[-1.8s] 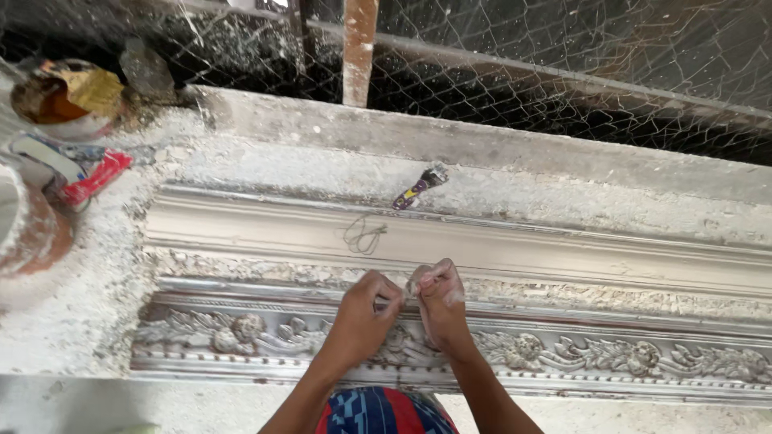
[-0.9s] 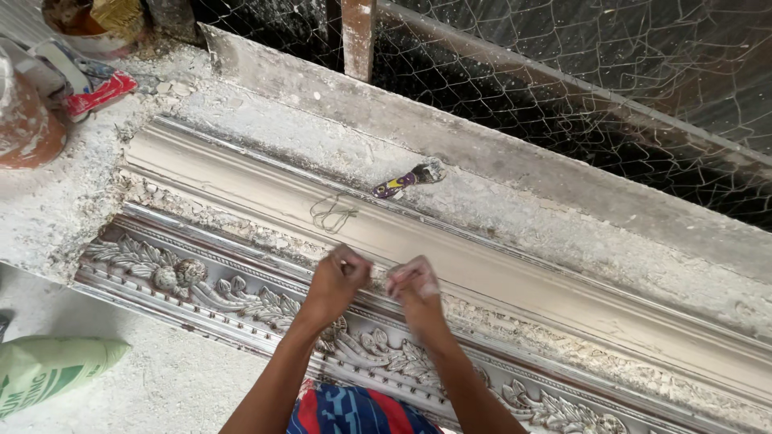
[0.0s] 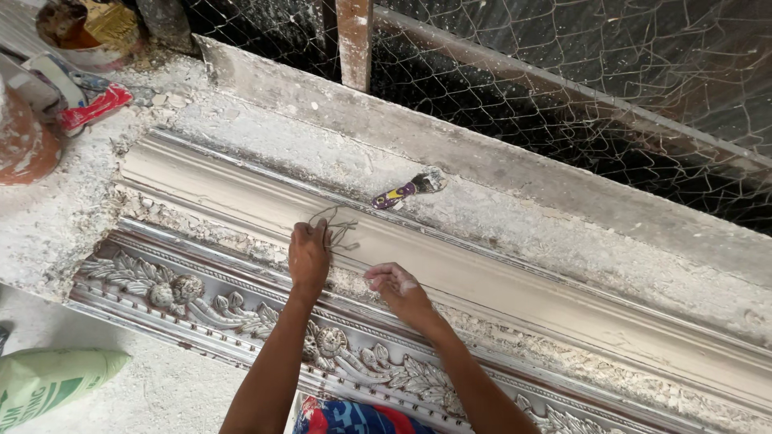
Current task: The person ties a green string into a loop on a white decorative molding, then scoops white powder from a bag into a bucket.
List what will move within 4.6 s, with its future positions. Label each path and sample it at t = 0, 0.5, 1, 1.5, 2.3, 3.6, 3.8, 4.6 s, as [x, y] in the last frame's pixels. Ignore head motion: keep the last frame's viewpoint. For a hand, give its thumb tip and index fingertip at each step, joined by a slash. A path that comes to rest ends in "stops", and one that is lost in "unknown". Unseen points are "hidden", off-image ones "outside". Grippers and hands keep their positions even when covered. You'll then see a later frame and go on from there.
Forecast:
thin gray-green looped string: [334, 229] [366, 236] [408, 247] [444, 249] [452, 261] outside outside hidden
left hand: [330, 230]/[323, 222] [358, 246]/[357, 244] [405, 249]/[409, 234] [434, 230]/[445, 212] [451, 240]/[467, 219] [596, 253]/[580, 234] [534, 319]/[522, 302] [186, 426]/[192, 406]
right hand: [376, 281]/[371, 275] [369, 284]/[385, 246] [400, 248]/[402, 228] [428, 241]/[433, 234] [446, 282]/[448, 281] outside outside [289, 336]/[285, 329]

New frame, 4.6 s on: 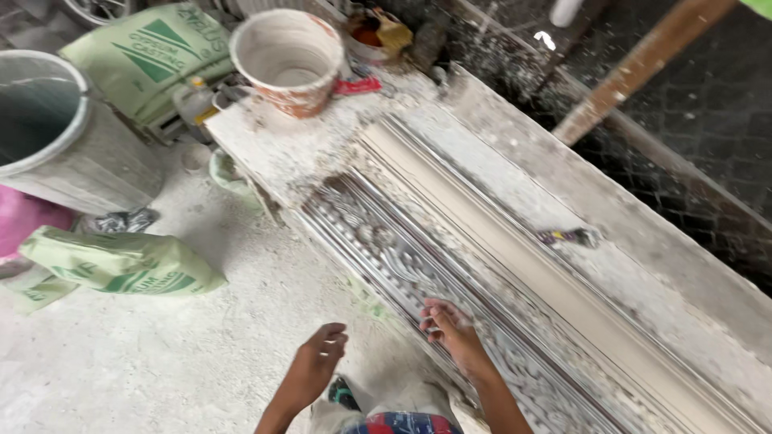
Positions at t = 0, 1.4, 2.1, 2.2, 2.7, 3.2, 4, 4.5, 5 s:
plaster-coated orange bucket: [287, 63] [287, 63] [287, 63] [287, 63] [304, 69] [303, 83] [150, 267] [161, 366] [198, 327]
open green bag of gypsum powder: [127, 263] [138, 263] [98, 252] stops
left hand: [341, 343]/[341, 331] [38, 250]/[61, 271] [49, 253]/[26, 262] [82, 197]/[65, 196] [266, 78]/[266, 96] [258, 83]/[252, 94] [82, 255]/[66, 259] [108, 359]/[100, 361] [176, 319]/[168, 320]
right hand: [436, 310]/[426, 305] [71, 225]/[90, 228] [87, 205]/[104, 201] [150, 181]/[168, 183] [373, 78]/[392, 78] [362, 74]/[370, 85] [244, 270]/[250, 280] [219, 367]/[224, 376] [234, 316]/[239, 322]

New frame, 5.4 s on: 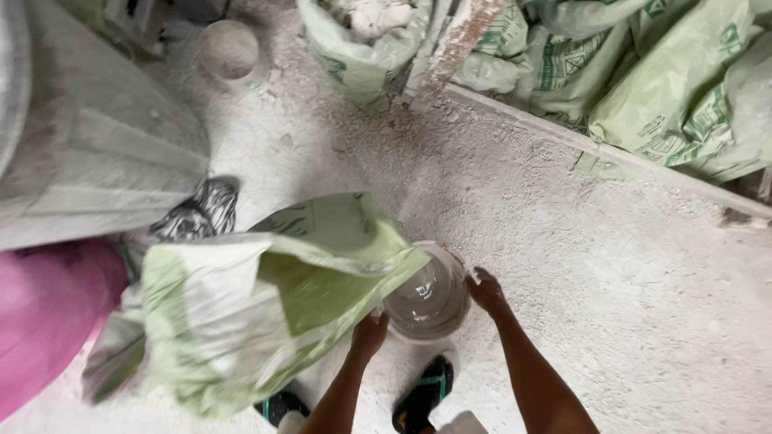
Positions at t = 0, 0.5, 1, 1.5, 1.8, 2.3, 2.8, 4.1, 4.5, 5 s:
plaster-coated orange bucket: [427, 293] [417, 307] stops
open green bag of gypsum powder: [271, 301] [301, 270] [252, 294] [249, 276] [254, 280] [255, 280] [271, 296] [303, 265] [306, 263] [301, 256]
left hand: [395, 300]/[381, 295] [221, 354]/[217, 340] [182, 277]/[192, 284] [112, 283]/[145, 280] [176, 272]/[180, 277] [110, 264]/[147, 261] [237, 236]/[241, 243] [284, 295]/[273, 300] [177, 201]/[217, 198] [253, 227]/[259, 233]
right hand: [457, 258]/[465, 254] [283, 290]/[341, 246] [174, 376]/[191, 326] [202, 350]/[216, 330] [178, 379]/[186, 380] [373, 281]/[386, 269] [358, 218]/[358, 201] [368, 228]/[386, 227] [450, 215]/[435, 198] [349, 189]/[364, 189]

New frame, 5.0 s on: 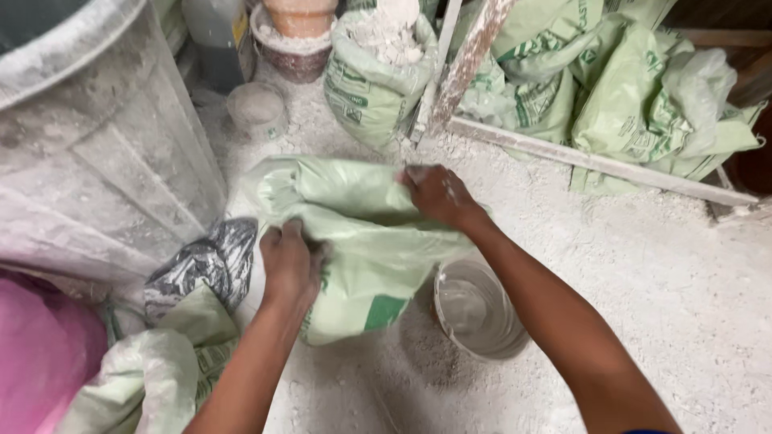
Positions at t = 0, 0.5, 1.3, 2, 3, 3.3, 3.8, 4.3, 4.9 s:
open green bag of gypsum powder: [359, 244] [356, 273] [379, 260] [354, 259] [395, 265] [396, 266] [375, 256] [381, 259] [370, 260]
left hand: [299, 222]/[304, 233] [260, 285]/[247, 281] [310, 268]/[288, 242] [274, 225]/[266, 213] [334, 170]/[302, 132] [361, 169]/[330, 147] [379, 185]/[355, 162] [378, 208]/[353, 182] [312, 230]/[290, 170]
right hand: [399, 176]/[408, 183] [419, 138]/[425, 139] [361, 233]/[373, 221] [321, 248]/[332, 229] [346, 227]/[338, 217] [363, 210]/[345, 201] [502, 221]/[477, 216] [487, 262]/[472, 262] [423, 263]/[405, 254]

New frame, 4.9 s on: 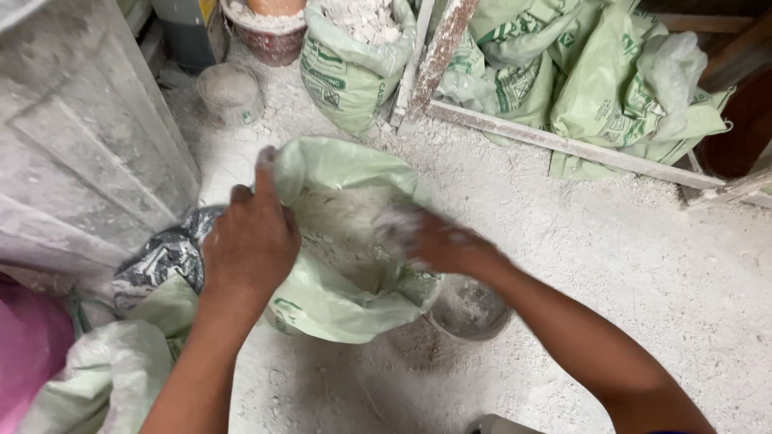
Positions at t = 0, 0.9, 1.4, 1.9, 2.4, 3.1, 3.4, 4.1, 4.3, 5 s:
left hand: [282, 211]/[258, 149] [286, 205]/[277, 166] [312, 173]/[271, 129] [355, 188]/[323, 139] [289, 192]/[269, 153] [276, 220]/[285, 171] [282, 212]/[283, 168] [309, 169]/[279, 135] [320, 162]/[290, 126] [326, 183]/[302, 144]
right hand: [400, 246]/[383, 237] [298, 238]/[284, 227] [385, 206]/[364, 194] [459, 247]/[443, 241] [471, 243]/[477, 237] [317, 286]/[316, 279] [332, 220]/[309, 222] [405, 207]/[378, 207] [473, 214]/[448, 213] [478, 244]/[470, 250]

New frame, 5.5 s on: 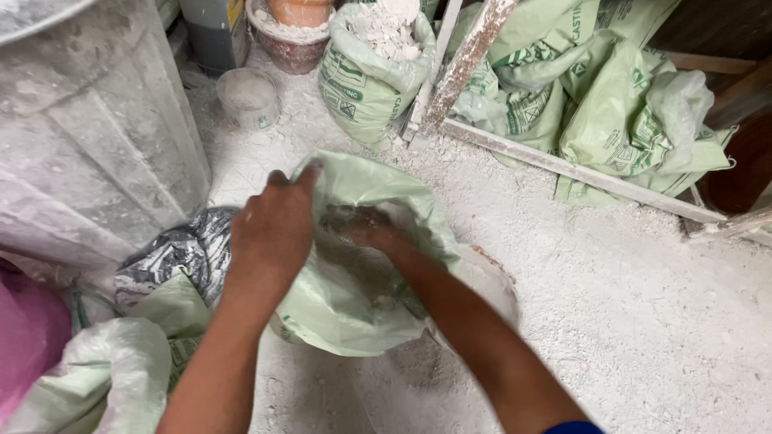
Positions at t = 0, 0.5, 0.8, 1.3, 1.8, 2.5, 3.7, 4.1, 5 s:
left hand: [294, 198]/[313, 165] [304, 203]/[322, 165] [326, 193]/[321, 167] [344, 167]/[317, 132] [360, 169]/[332, 132] [285, 193]/[293, 159] [296, 215]/[313, 172] [315, 193]/[312, 172] [321, 183]/[297, 163]
right hand: [329, 236]/[321, 227] [328, 295]/[317, 290] [336, 236]/[322, 229] [461, 225]/[445, 217] [475, 271]/[463, 268] [381, 241]/[360, 228] [339, 299]/[325, 290] [349, 244]/[334, 233] [482, 252]/[462, 246]

